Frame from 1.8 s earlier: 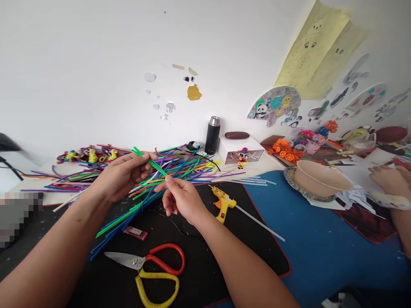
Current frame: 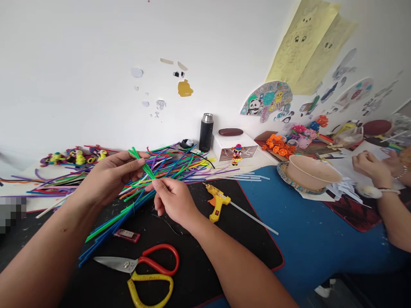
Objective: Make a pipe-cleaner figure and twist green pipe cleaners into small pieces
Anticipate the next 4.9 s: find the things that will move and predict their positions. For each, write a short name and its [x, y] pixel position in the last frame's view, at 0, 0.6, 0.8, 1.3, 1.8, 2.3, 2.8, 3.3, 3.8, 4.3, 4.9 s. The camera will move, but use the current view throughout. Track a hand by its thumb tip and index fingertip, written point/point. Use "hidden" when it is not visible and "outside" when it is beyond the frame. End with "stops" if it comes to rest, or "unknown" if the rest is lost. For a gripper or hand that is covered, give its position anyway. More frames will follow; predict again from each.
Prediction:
left hand: [147, 162]/[144, 162] [152, 169]/[154, 164] [157, 175]/[158, 167] [152, 168]/[153, 168] [159, 172]/[159, 168] [156, 172]/[157, 163] [132, 152]/[141, 157] [132, 153]/[132, 153] [129, 150]/[129, 152] [126, 145]/[125, 151] [126, 146]/[126, 152]

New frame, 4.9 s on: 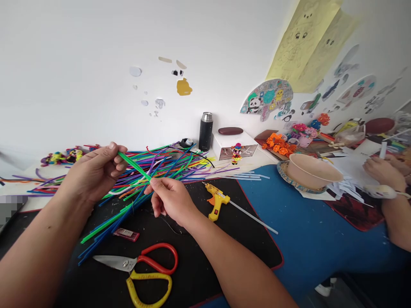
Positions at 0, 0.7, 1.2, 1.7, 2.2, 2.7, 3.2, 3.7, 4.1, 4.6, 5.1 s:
left hand: [124, 145]/[124, 151] [123, 150]/[119, 151] [127, 152]/[131, 151] [141, 165]/[142, 168] [144, 164]/[143, 169] [142, 164]/[142, 166] [142, 161]/[136, 166] [140, 162]/[144, 163] [146, 167]/[148, 165] [148, 165]/[147, 166] [150, 166]/[151, 162]
right hand: [149, 176]/[145, 195] [150, 175]/[150, 195] [151, 173]/[152, 194] [152, 174]/[152, 195] [153, 174]/[152, 191] [155, 172]/[154, 192] [154, 172]/[153, 184] [154, 173]/[150, 189] [156, 172]/[150, 189] [153, 174]/[148, 190] [149, 177]/[145, 192]

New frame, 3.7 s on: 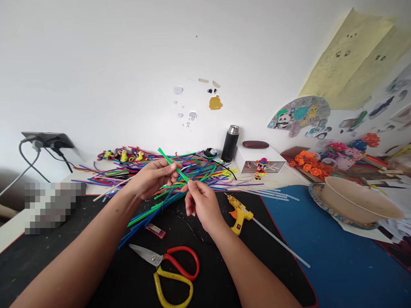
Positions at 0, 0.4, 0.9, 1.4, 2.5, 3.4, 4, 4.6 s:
left hand: [179, 167]/[179, 168] [183, 172]/[182, 170] [184, 171]/[181, 171] [186, 172]/[184, 168] [187, 172]/[184, 172] [189, 176]/[187, 174] [188, 175]/[181, 179] [179, 164]/[174, 171]
right hand: [189, 179]/[182, 192] [190, 178]/[182, 192] [188, 179]/[180, 193] [184, 182]/[178, 194] [183, 183]/[178, 196] [184, 183]/[179, 199] stops

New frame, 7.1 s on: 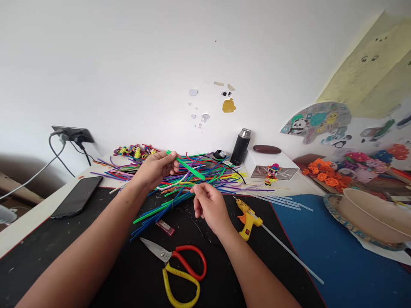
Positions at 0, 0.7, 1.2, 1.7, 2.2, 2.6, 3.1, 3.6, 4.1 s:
green pipe cleaner: [186, 166] [200, 175] [204, 177] [208, 176] [207, 178] [200, 183] [198, 184] [195, 183] [190, 188]
left hand: [180, 154]/[179, 159] [194, 164]/[189, 172] [198, 169]/[193, 178] [200, 171]/[200, 169] [208, 174]/[203, 184] [201, 182]/[189, 190] [200, 189]/[188, 191] [198, 188]/[191, 191] [197, 186]/[189, 190]
right hand: [194, 184]/[191, 194] [204, 177]/[195, 181] [210, 174]/[208, 193] [215, 173]/[216, 192] [213, 174]/[215, 193] [202, 179]/[209, 196] [198, 183]/[199, 195] [191, 187]/[190, 198] [184, 194]/[187, 204]

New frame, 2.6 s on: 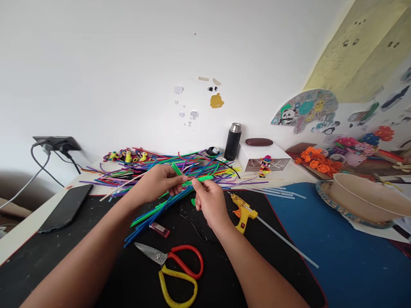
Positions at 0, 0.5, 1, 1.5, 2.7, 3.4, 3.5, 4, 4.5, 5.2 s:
green pipe cleaner: [191, 181] [188, 183] [185, 182] [180, 188] [182, 180] [182, 176] [181, 175] [183, 177] stops
left hand: [191, 180]/[180, 190] [190, 187]/[179, 191] [188, 187]/[182, 191] [186, 185]/[180, 190] [189, 171]/[180, 177] [185, 165]/[176, 173] [183, 164]/[175, 172] [187, 167]/[178, 172] [187, 164]/[180, 171] [189, 169]/[181, 173]
right hand: [192, 178]/[200, 194] [188, 181]/[191, 194] [180, 187]/[182, 198] [175, 194]/[179, 204] [181, 186]/[180, 196] [187, 181]/[184, 192] [188, 180]/[185, 189] [187, 182]/[188, 189] [187, 181]/[189, 187] [188, 184]/[194, 191]

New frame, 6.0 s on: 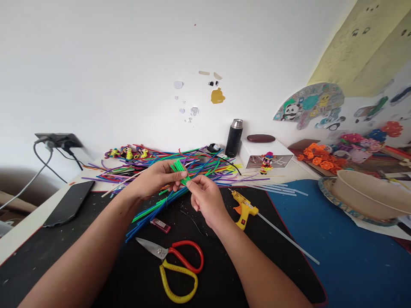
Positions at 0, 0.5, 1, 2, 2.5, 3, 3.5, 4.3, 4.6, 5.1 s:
left hand: [190, 177]/[181, 181] [194, 173]/[186, 175] [194, 172]/[187, 175] [192, 183]/[190, 181] [194, 183]/[190, 181] [193, 182]/[189, 181] [191, 176]/[189, 178] [191, 167]/[183, 173] stops
right hand: [186, 180]/[192, 187] [190, 176]/[191, 183] [189, 177]/[192, 183] [189, 180]/[194, 189] [189, 179]/[194, 188] [189, 179]/[194, 187] [189, 179]/[194, 187] [188, 178]/[189, 177] [188, 180]/[186, 178] [188, 181]/[184, 184]

